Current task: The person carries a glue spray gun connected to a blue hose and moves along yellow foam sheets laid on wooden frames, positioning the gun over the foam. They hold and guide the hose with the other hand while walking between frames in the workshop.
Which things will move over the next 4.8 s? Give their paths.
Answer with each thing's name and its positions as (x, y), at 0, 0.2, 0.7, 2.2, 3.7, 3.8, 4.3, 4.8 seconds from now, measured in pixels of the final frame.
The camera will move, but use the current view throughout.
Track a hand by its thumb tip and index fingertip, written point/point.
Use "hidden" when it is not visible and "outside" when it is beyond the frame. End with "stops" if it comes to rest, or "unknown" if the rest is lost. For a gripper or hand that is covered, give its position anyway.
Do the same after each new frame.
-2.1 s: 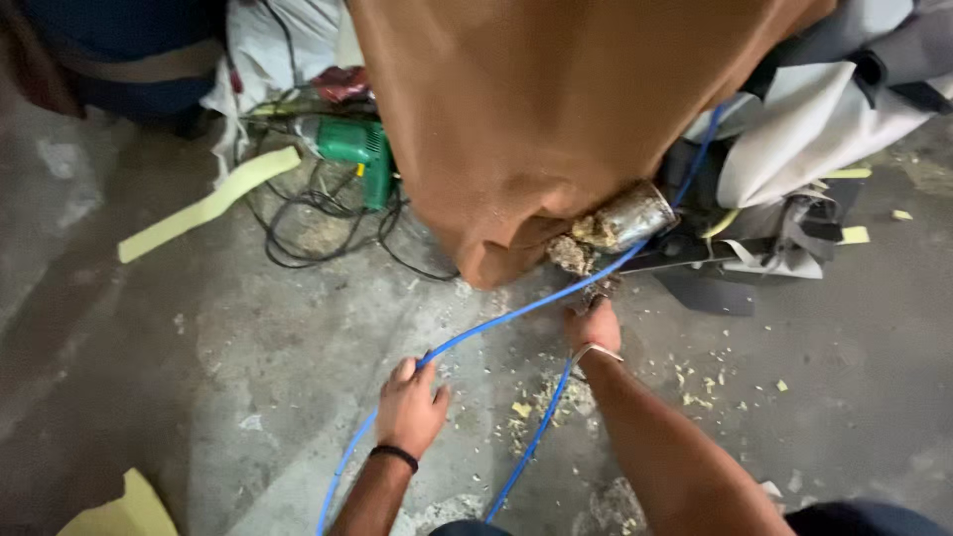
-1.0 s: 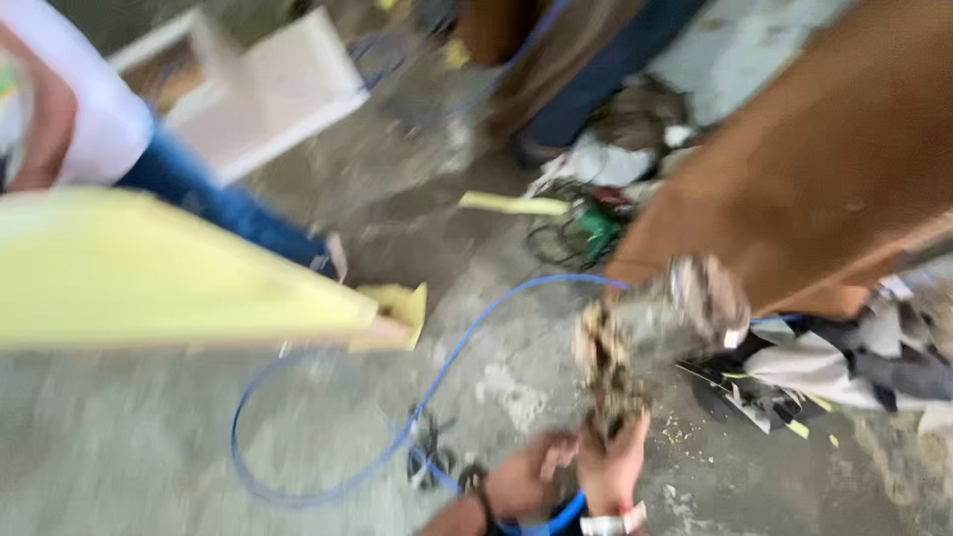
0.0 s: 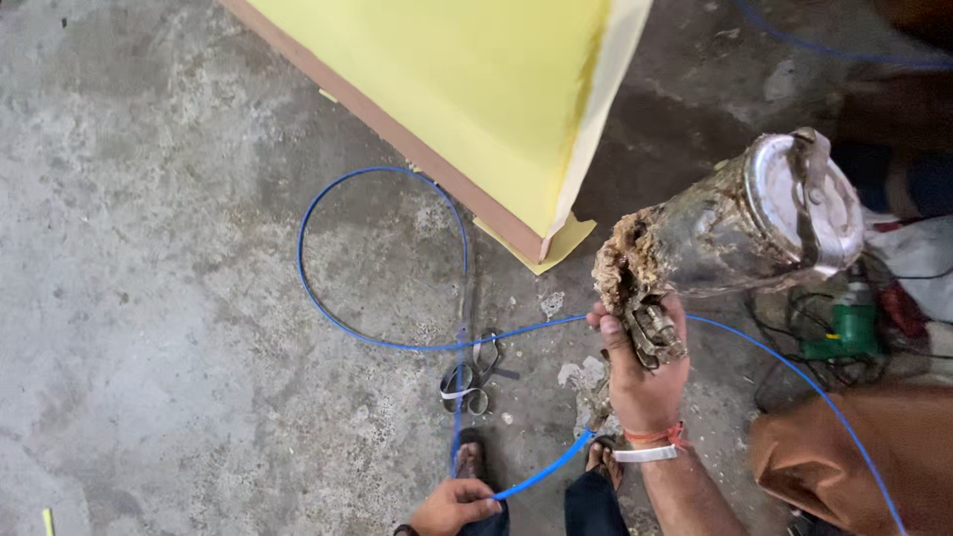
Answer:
glue-crusted metal spray gun: (700, 250) (665, 251) (670, 266) (682, 295) (765, 274) (803, 285) (813, 243) (947, 197)
blue air hose: (459, 417) (357, 483) (346, 467) (337, 475) (326, 353) (311, 353) (298, 354) (230, 400)
left hand: (502, 502)/(504, 503) (467, 459)/(465, 456) (457, 452)/(455, 447) (448, 460)/(446, 453) (435, 434)/(431, 405) (433, 427)/(431, 399) (421, 422)/(421, 388) (403, 417)/(404, 375)
right hand: (607, 318)/(631, 292) (585, 306)/(608, 282) (594, 306)/(613, 291) (599, 330)/(619, 317) (621, 332)/(646, 312) (635, 332)/(658, 319) (637, 324)/(684, 291) (678, 291)/(724, 254)

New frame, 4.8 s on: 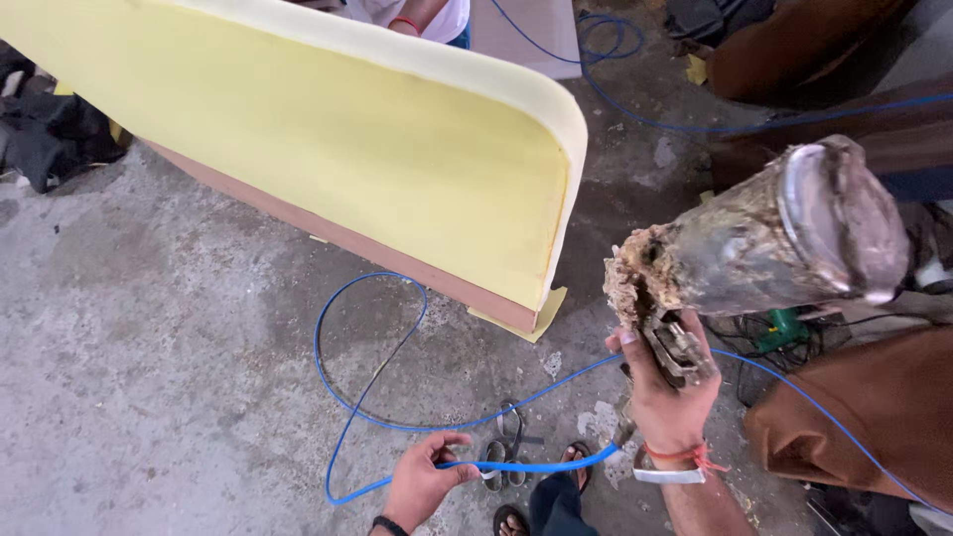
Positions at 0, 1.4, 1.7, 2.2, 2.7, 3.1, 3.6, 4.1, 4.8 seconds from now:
glue-crusted metal spray gun: (715, 265) (747, 265) (734, 249) (654, 250) (687, 278) (640, 220) (583, 188) (485, 165) (418, 138)
blue air hose: (343, 499) (397, 380) (359, 375) (349, 352) (362, 342) (351, 339) (332, 340) (282, 335) (249, 319)
left hand: (475, 475)/(465, 444) (379, 376)/(388, 352) (323, 327)/(319, 320) (336, 298)/(340, 285) (348, 295)/(361, 278) (337, 293)/(351, 278) (315, 296)/(333, 279) (266, 288)/(290, 272) (233, 278)/(253, 261)
right hand: (626, 331)/(641, 308) (613, 334)/(653, 301) (605, 320)/(640, 288) (520, 308)/(555, 279) (559, 321)/(607, 302) (514, 295)/(538, 278) (472, 273)/(504, 245) (380, 252)/(424, 217) (336, 228)/(371, 193)

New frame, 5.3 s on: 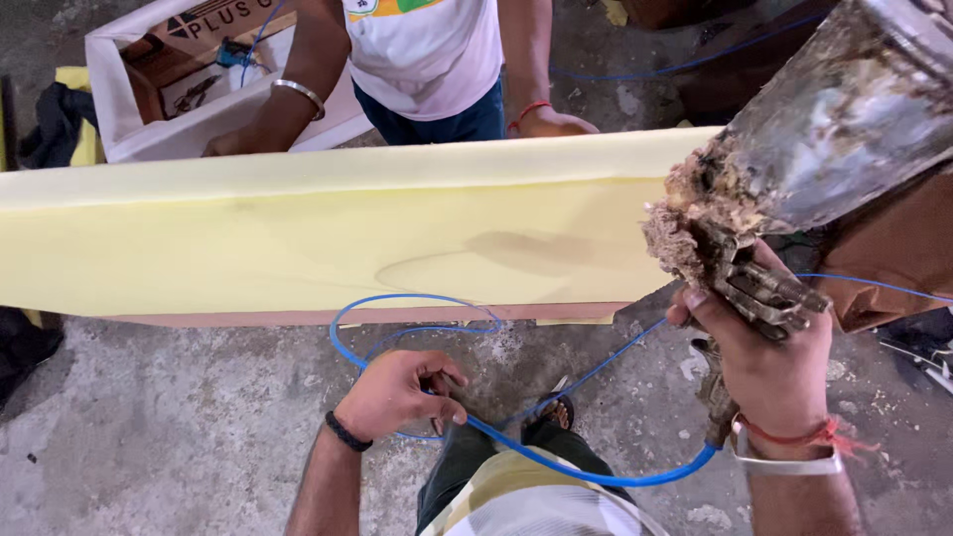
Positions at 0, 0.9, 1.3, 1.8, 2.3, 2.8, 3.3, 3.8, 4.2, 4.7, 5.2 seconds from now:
glue-crusted metal spray gun: (774, 167) (637, 244) (605, 234) (519, 223) (449, 210) (369, 229) (266, 269) (239, 250) (188, 237) (180, 262) (207, 224)
blue air hose: (514, 444) (392, 456) (377, 457) (340, 461) (285, 462) (257, 475) (151, 463) (144, 466) (116, 439) (118, 357) (65, 311)
left hand: (457, 414)/(462, 391) (360, 417)/(373, 390) (341, 423)/(355, 390) (302, 427)/(319, 392) (242, 434)/(258, 402) (213, 442)/(235, 404) (118, 426)/(151, 395) (109, 422)/(145, 397) (23, 424)/(36, 405) outside outside
right hand: (694, 290)/(697, 247) (549, 352)/(570, 302) (520, 339)/(543, 297) (449, 339)/(474, 290) (401, 308)/(420, 268) (323, 335)/(345, 286) (225, 353)/(252, 319) (200, 344)/(231, 309) (180, 322)/(189, 276) (175, 347)/(177, 317) (183, 314)/(203, 275)

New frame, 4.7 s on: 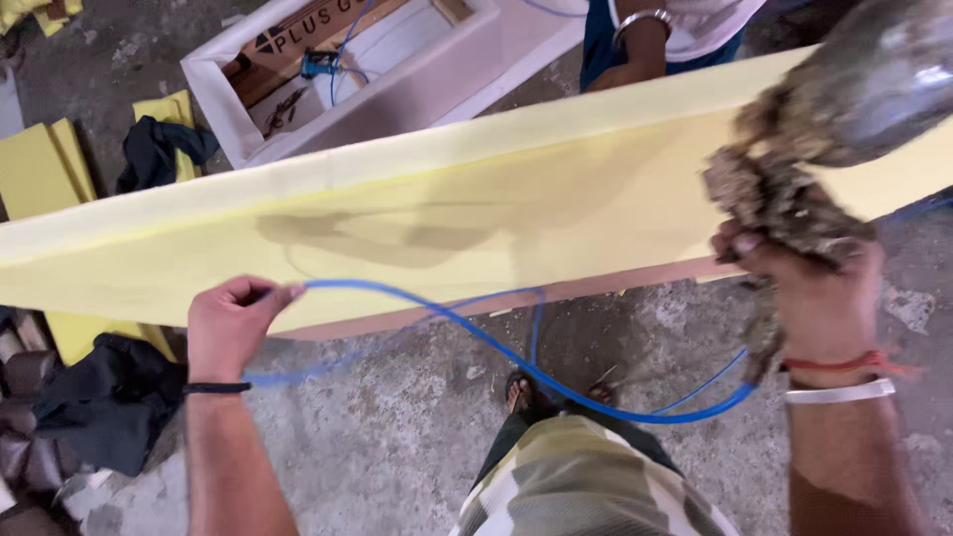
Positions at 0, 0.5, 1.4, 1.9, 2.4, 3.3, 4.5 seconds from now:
glue-crusted metal spray gun: (812, 137) (826, 97) (934, 119) (813, 118) (779, 99) (685, 131) (611, 150)
blue air hose: (462, 323) (487, 262) (489, 287) (468, 304) (461, 306) (422, 318) (397, 332)
left hand: (292, 295)/(277, 302) (332, 221)/(320, 225) (347, 253)/(343, 258) (315, 265)/(312, 270) (294, 277)/(292, 280) (258, 301)/(258, 305) (234, 310)/(235, 315)
right hand: (750, 241)/(756, 208) (737, 211)/(748, 171) (797, 243)/(826, 200) (716, 248)/(724, 210) (698, 225)/(709, 189) (621, 247)/(631, 205) (563, 263)/(574, 220)

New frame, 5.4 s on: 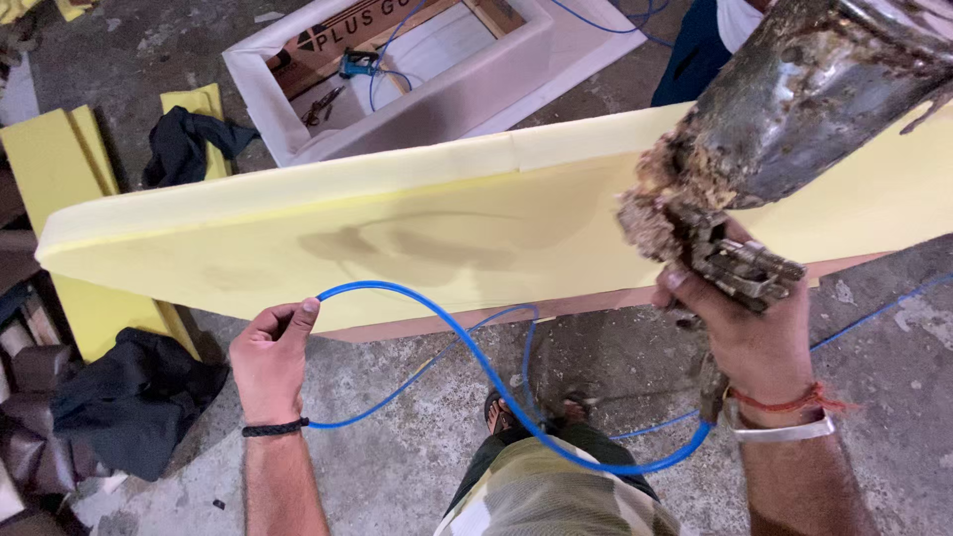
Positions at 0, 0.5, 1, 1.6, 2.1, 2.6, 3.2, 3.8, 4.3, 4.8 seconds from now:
glue-crusted metal spray gun: (737, 164) (671, 146) (585, 214) (590, 232) (504, 237) (379, 312) (352, 355) (305, 330) (228, 328) (165, 371)
blue air hose: (462, 333) (425, 338) (364, 336) (349, 340) (311, 345) (252, 359) (218, 361) (195, 372) (158, 367) (117, 365)
left hand: (311, 304)/(307, 308) (260, 331)/(258, 340) (222, 293)/(224, 297) (201, 296)/(204, 299) (142, 312)/(147, 314) (106, 286)/(118, 288) (82, 282)/(95, 285) (33, 304)/(51, 304) (13, 300)/(30, 302) outside
right hand: (672, 273)/(680, 226) (621, 258)/(624, 218) (525, 308)/(545, 260) (522, 321)/(539, 297) (448, 328)/(465, 288) (328, 389)/(350, 354) (303, 429)/(322, 399) (271, 399)/(280, 383) (200, 406)/(212, 377) (138, 433)/(166, 405)

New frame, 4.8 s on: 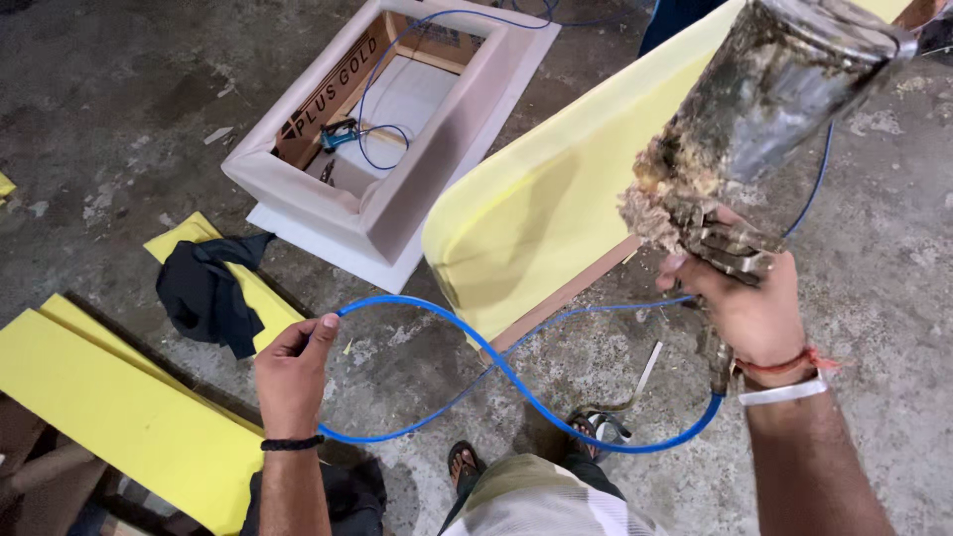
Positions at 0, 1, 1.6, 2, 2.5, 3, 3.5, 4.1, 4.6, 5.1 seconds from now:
glue-crusted metal spray gun: (722, 161) (646, 194) (601, 233) (599, 261) (586, 328) (541, 366) (526, 391) (543, 406) (464, 470) (445, 457)
blue air hose: (476, 338) (450, 371) (425, 393) (416, 396) (391, 401) (360, 360) (362, 361) (371, 374) (350, 376) (327, 370)
left hand: (329, 320)/(330, 326) (297, 351)/(299, 356) (272, 383)/(275, 387) (271, 380)/(275, 385) (269, 358)/(255, 360) (267, 295)/(259, 289) (274, 291)/(270, 286) (309, 322)/(309, 312) (332, 311)/(335, 300) (302, 300)/(312, 293)
right hand: (679, 258)/(685, 228) (607, 308)/(613, 265) (571, 333)/(578, 290) (555, 366)/(575, 326) (524, 401)/(542, 378) (458, 407)/(482, 391) (440, 420)/(461, 414) (467, 438)/(493, 418) (387, 467)/(412, 459) (371, 444)/(396, 441)

